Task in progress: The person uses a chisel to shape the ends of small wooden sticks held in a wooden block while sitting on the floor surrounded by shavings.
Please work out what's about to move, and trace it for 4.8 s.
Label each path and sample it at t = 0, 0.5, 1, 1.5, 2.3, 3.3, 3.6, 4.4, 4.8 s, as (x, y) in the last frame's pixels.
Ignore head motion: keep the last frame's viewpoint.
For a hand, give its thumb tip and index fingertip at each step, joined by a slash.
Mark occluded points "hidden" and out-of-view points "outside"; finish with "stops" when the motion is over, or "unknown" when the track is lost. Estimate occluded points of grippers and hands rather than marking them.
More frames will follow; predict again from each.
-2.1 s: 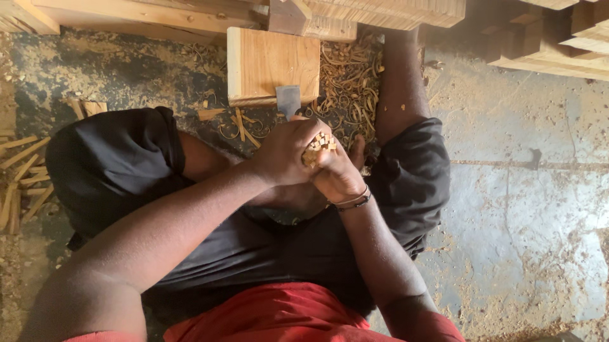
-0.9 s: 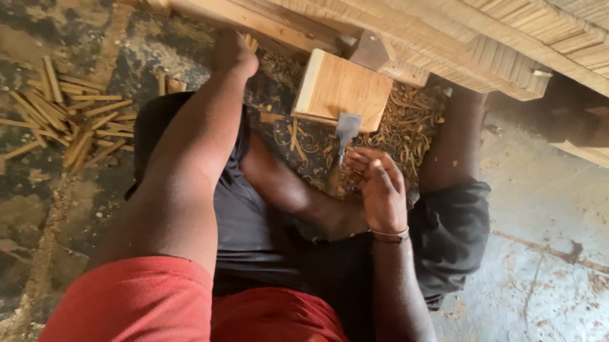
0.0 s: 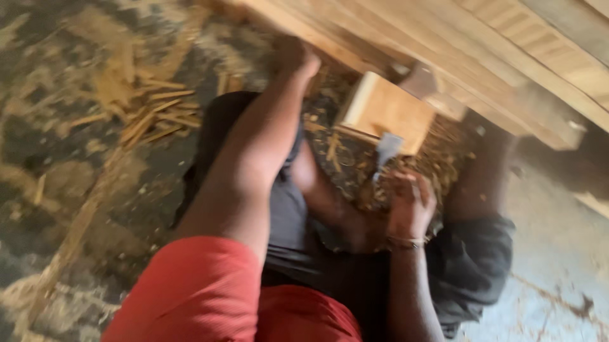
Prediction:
wide chisel with wooden handle: (378, 174) (378, 174) (378, 174) (378, 174) (378, 174) (378, 174) (368, 172) (392, 166) (386, 167)
small wooden stick: hidden hidden hidden (124, 63) (351, 63) (390, 112) (389, 117) (393, 109) (395, 110)
left hand: (309, 59)/(288, 44) (298, 32)/(292, 31) unknown
right hand: (409, 178)/(404, 172) (407, 182)/(404, 175) (414, 181)/(410, 176) (398, 188)/(394, 183) (388, 185)/(381, 179) (371, 174)/(379, 167) (359, 176)/(362, 179) (388, 180)/(387, 163) (379, 180)/(385, 166)

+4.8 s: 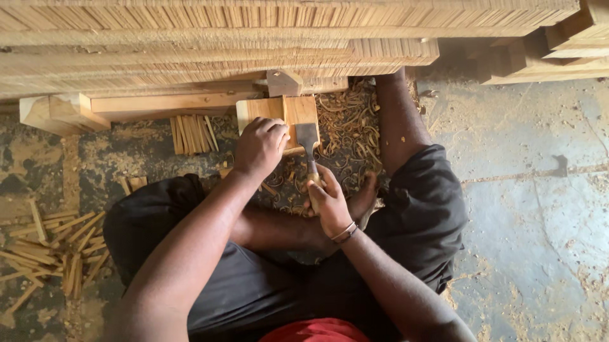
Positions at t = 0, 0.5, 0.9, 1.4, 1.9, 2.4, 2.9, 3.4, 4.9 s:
wide chisel with wooden handle: (311, 165) (307, 177) (295, 174) (294, 169) (294, 161) (291, 156) (288, 155) (291, 152) (325, 130)
left hand: (287, 134)/(285, 127) (320, 167)/(315, 165) (327, 171)/(315, 176) (328, 168)/(318, 172) (328, 158)/(323, 158) (325, 152)/(314, 156) (323, 147)/(318, 150) (322, 154)/(313, 158) (279, 96)/(279, 101)
right hand: (309, 182)/(310, 164) (300, 201)/(305, 181) (293, 200)/(294, 196) (292, 197)/(294, 194) (292, 186)/(292, 184) (290, 180)/(291, 182) (288, 179)/(288, 175) (288, 172)/(290, 168) (315, 151)/(329, 121)

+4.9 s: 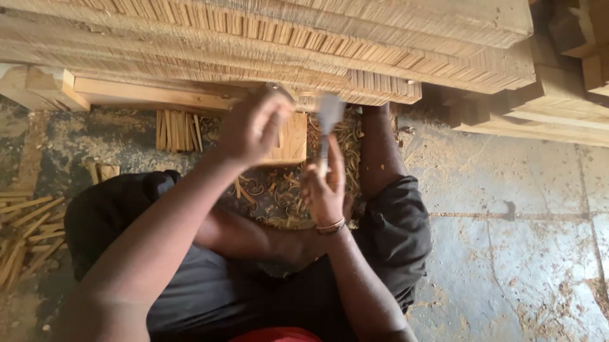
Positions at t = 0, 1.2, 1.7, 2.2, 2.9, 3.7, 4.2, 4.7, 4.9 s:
wide chisel with wooden handle: (324, 147) (305, 168) (309, 177) (294, 188) (291, 180) (290, 166) (294, 148) (338, 159) (343, 163)
small wooden stick: (279, 136) (290, 126) (290, 124) (286, 125) (286, 125) (286, 125) (284, 128) (283, 131) (298, 149)
left hand: (287, 112)/(286, 116) (282, 145)/(280, 145) (298, 148)/(294, 134) (324, 186)/(314, 189) (323, 174)/(312, 178) (323, 160)/(315, 162) (323, 134)/(317, 139) (283, 147)/(269, 142) (285, 137)/(283, 139)
right hand: (311, 166)/(326, 140) (298, 182)/(311, 158) (301, 197)/(314, 171) (287, 210)/(289, 206) (285, 199)/(287, 197) (286, 186)/(286, 188) (282, 167)/(284, 157) (331, 176)/(336, 150) (337, 175)/(342, 151)

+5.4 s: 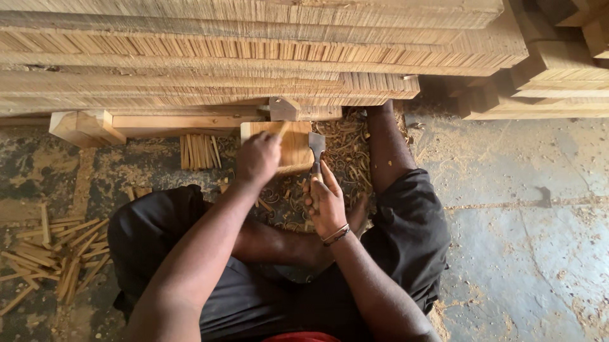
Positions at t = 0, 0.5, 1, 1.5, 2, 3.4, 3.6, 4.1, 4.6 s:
wide chisel with wooden handle: (317, 169) (307, 170) (306, 172) (302, 189) (296, 190) (296, 187) (294, 173) (296, 172) (295, 190)
left hand: (277, 141)/(274, 140) (276, 150)/(273, 144) (287, 151)/(284, 146) (328, 188)/(319, 191) (325, 181)/(316, 186) (324, 179)/(315, 183) (323, 164)/(316, 170) (326, 165)/(317, 171) (325, 180)/(313, 187)
right hand: (315, 180)/(321, 160) (302, 186)/(312, 162) (302, 188)/(311, 165) (296, 212)/(300, 203) (293, 213)/(294, 206) (293, 210)/(293, 202) (293, 197)/(292, 190) (292, 197)/(294, 192) (293, 214)/(294, 209)

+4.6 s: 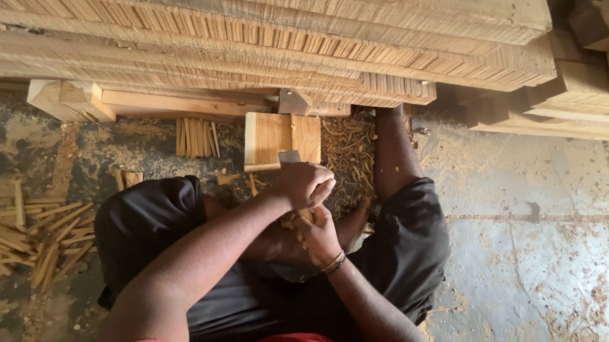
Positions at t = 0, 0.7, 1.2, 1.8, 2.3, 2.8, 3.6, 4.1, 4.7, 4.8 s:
wide chisel with wooden handle: (299, 191) (299, 152) (297, 145) (333, 158) (312, 163) (299, 183) (295, 151) (306, 147) (334, 155) (335, 157)
small wooden stick: (292, 132) (292, 132) (291, 130) (289, 129) (289, 127) (290, 121) (290, 121) (295, 126) (300, 131) (279, 120)
left hand: (331, 183)/(317, 189) (333, 143)/(327, 146) (324, 125)/(316, 134) (286, 143)/(286, 143) (290, 147)/(284, 142) (326, 180)/(316, 184) (329, 145)/(324, 147) (291, 98)/(293, 108) (287, 133)/(285, 134) (261, 125)/(260, 124)
right hand: (294, 216)/(296, 210) (295, 178)/(293, 170) (295, 165)/(296, 147) (331, 174)/(336, 149) (311, 181)/(318, 157) (291, 207)/(296, 189) (286, 175)/(288, 165) (303, 168)/(312, 139) (331, 173)/(339, 148) (331, 174)/(340, 148)

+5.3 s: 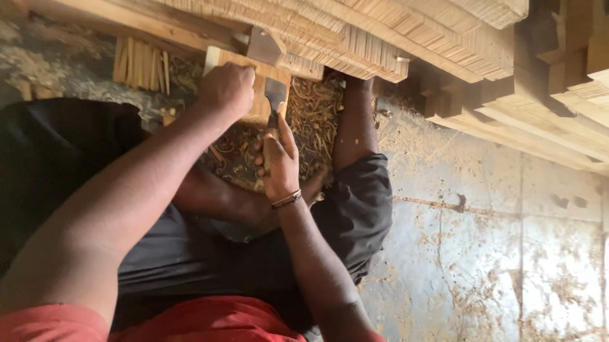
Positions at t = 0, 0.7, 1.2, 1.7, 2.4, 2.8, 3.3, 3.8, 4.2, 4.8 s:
wide chisel with wooden handle: (272, 122) (288, 132) (274, 137) (272, 123) (307, 115) (318, 121) (280, 128) (306, 127) (306, 128) (301, 130)
small wooden stick: (259, 85) (262, 88) (264, 82) (269, 75) (275, 100) (280, 104) (294, 102) (302, 102) (273, 103) (261, 116)
left hand: (246, 85)/(244, 80) (262, 108)/(259, 96) (258, 95)/(263, 92) (261, 91)/(263, 82) (262, 85)/(258, 82) (278, 103)/(272, 99) (292, 97)/(299, 94) (289, 92)/(295, 87) (261, 81)/(264, 84) (266, 107)/(262, 97)
right hand: (270, 138)/(280, 115) (284, 151)/(293, 125) (272, 156)/(278, 128) (269, 139)/(278, 115) (299, 135)/(312, 106) (313, 132)/(326, 113) (277, 145)/(287, 119) (296, 139)/(313, 123) (294, 140)/(313, 124) (289, 141)/(305, 124)

